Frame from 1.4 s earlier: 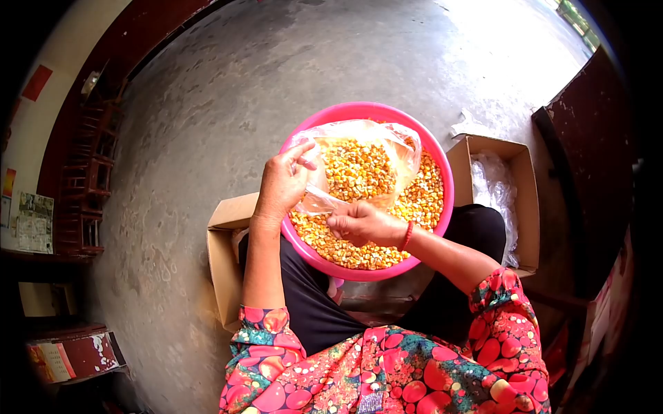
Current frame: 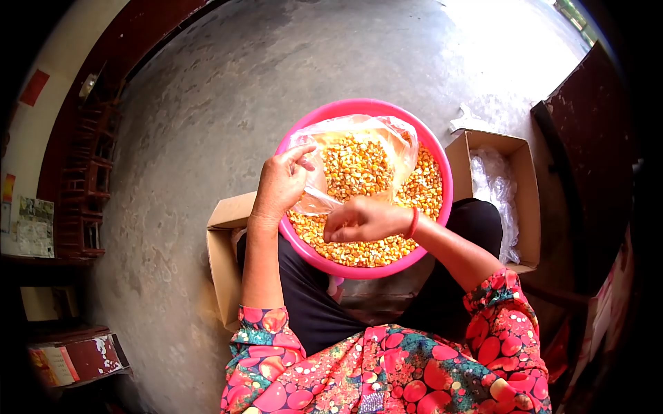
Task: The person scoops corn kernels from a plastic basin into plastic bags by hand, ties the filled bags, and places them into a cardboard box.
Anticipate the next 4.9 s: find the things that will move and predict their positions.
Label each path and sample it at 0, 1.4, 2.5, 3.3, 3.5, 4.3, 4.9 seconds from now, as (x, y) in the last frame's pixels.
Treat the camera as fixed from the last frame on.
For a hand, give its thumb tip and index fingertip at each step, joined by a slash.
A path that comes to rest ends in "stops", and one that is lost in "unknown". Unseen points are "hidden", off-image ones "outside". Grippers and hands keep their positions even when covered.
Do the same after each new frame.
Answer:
right hand: (332, 239)/(330, 239) (350, 154)/(354, 176) (327, 236)/(323, 237) (339, 245)/(340, 242) (340, 238)/(345, 236) (361, 124)/(355, 138) (341, 146)/(342, 162)

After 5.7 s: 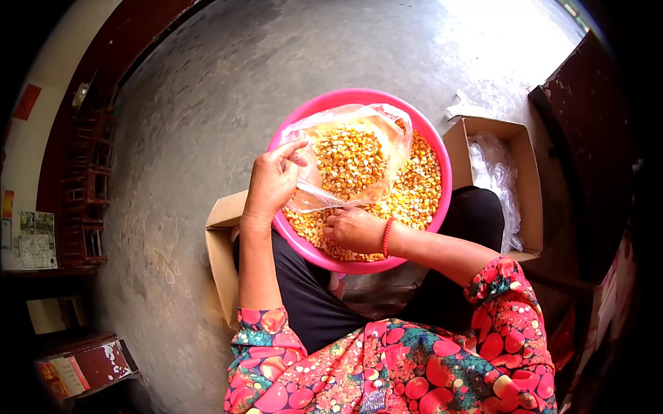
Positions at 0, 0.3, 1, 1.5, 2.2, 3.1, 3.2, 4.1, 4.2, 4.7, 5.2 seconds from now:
clear plastic bag of corn kernels: (348, 157) (348, 157) (341, 159) (341, 160) (345, 158) (347, 154) (347, 155) (329, 155) (330, 154) (334, 172) (336, 175)
left hand: (287, 165)/(305, 141) (287, 164)/(305, 141) (285, 167)/(304, 145) (286, 167)/(304, 146) (280, 161)/(295, 138) (237, 143)/(228, 117) (255, 146)/(249, 122) (273, 148)/(248, 105) (273, 147)/(248, 105) (258, 134)/(250, 108) (275, 145)/(254, 111)
right hand: (335, 236)/(335, 233) (340, 238)/(342, 237) (343, 137)/(343, 153) (344, 127)/(332, 134) (379, 122)/(374, 97) (425, 100)/(408, 81) (427, 98)/(412, 75) (394, 109)/(394, 106) (397, 106)/(399, 107) (398, 102)/(399, 112) (405, 108)/(412, 123)

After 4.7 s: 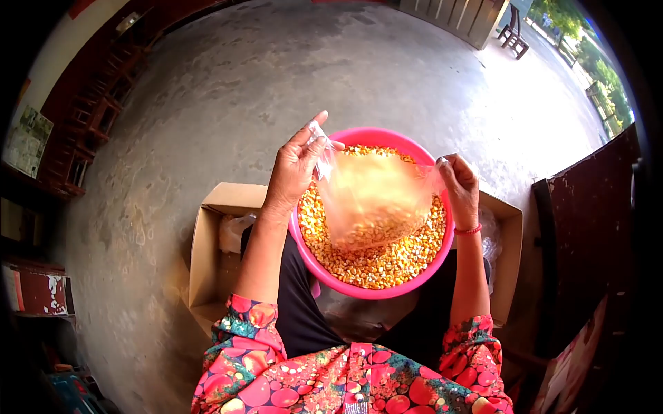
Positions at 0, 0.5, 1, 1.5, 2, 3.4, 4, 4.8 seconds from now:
clear plastic bag of corn kernels: (375, 199) (375, 201) (375, 205) (377, 205) (369, 202) (379, 208) (379, 224) (398, 218)
left hand: (327, 140)/(325, 113) (331, 154)/(324, 117) (339, 156)/(323, 119) (347, 170)/(333, 118) (324, 141)/(326, 145) (376, 184)/(381, 178) (393, 210)/(402, 196) (392, 246)/(398, 208)
right hand: (443, 161)/(441, 169) (448, 168)/(450, 182) (459, 181)/(449, 158) (442, 176)/(440, 150) (406, 188)/(404, 193) (399, 208)/(396, 185) (371, 217)/(368, 199) (377, 218)/(377, 209)

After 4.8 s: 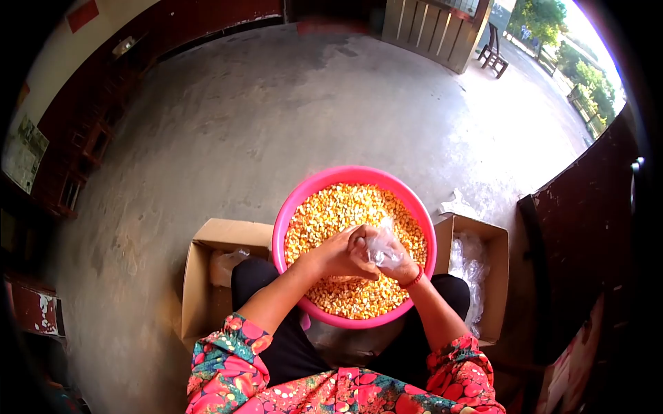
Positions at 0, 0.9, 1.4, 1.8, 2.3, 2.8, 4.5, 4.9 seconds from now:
clear plastic bag of corn kernels: (377, 253) (368, 244) (370, 247) (379, 246) (354, 271) (360, 243) (364, 254) (362, 253)
cardboard box of empty plastic bags: (470, 275) (470, 275) (470, 275) (470, 275) (470, 275) (470, 275) (467, 281) (491, 274)
left hand: (373, 279)/(377, 243) (364, 243)/(371, 235) (376, 241)/(377, 225) (382, 261)/(382, 202) (356, 277)/(371, 250) (375, 236)/(381, 247) (363, 261)/(364, 255) (361, 259)/(361, 256)
right hand: (356, 254)/(355, 246) (371, 275)/(367, 240) (339, 266)/(341, 237) (358, 243)/(354, 233) (352, 267)/(343, 244) (417, 210)/(405, 203) (438, 322)/(443, 316) (491, 316)/(493, 312)

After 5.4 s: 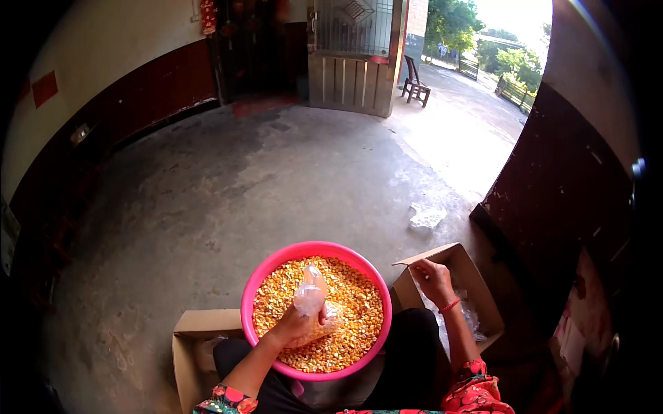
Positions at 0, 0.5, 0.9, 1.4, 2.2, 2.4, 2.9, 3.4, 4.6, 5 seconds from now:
clear plastic bag of corn kernels: (314, 315) (303, 306) (298, 304) (160, 351) hidden hidden hidden hidden hidden hidden
empty clear plastic bag: (427, 216) (427, 216) (427, 216) (427, 216) (427, 216) (427, 216) (427, 216) (427, 216) (424, 217) (411, 211)
left hand: (321, 305)/(323, 315) (306, 292)/(309, 310) (289, 285)/(295, 306) (143, 328)/(157, 337) (229, 360)/(232, 358) (213, 341)/(216, 335) (273, 282)/(264, 269) (288, 274)/(279, 274) (276, 250)/(284, 275) (263, 243)/(271, 266)
right hand: (414, 273)/(413, 269) (343, 282)/(339, 282) (341, 284)/(338, 286) (367, 266)/(360, 271) (378, 274)/(372, 280) (403, 280)/(395, 286) (428, 256)/(427, 256) (426, 244)/(424, 242) (413, 233)/(415, 226) (402, 232)/(406, 225)

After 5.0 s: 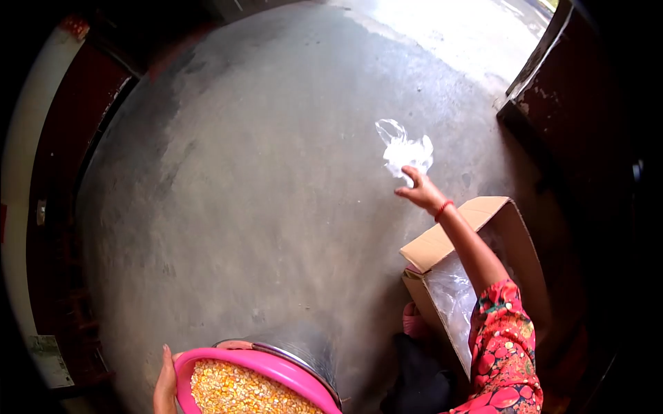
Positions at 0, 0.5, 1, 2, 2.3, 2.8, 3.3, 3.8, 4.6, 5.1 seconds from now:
empty clear plastic bag: (406, 153) hidden outside outside outside outside outside outside outside outside
left hand: (174, 345)/(204, 355) (169, 385)/(178, 359) outside outside outside outside outside outside outside outside
right hand: (398, 197)/(403, 175) outside unknown

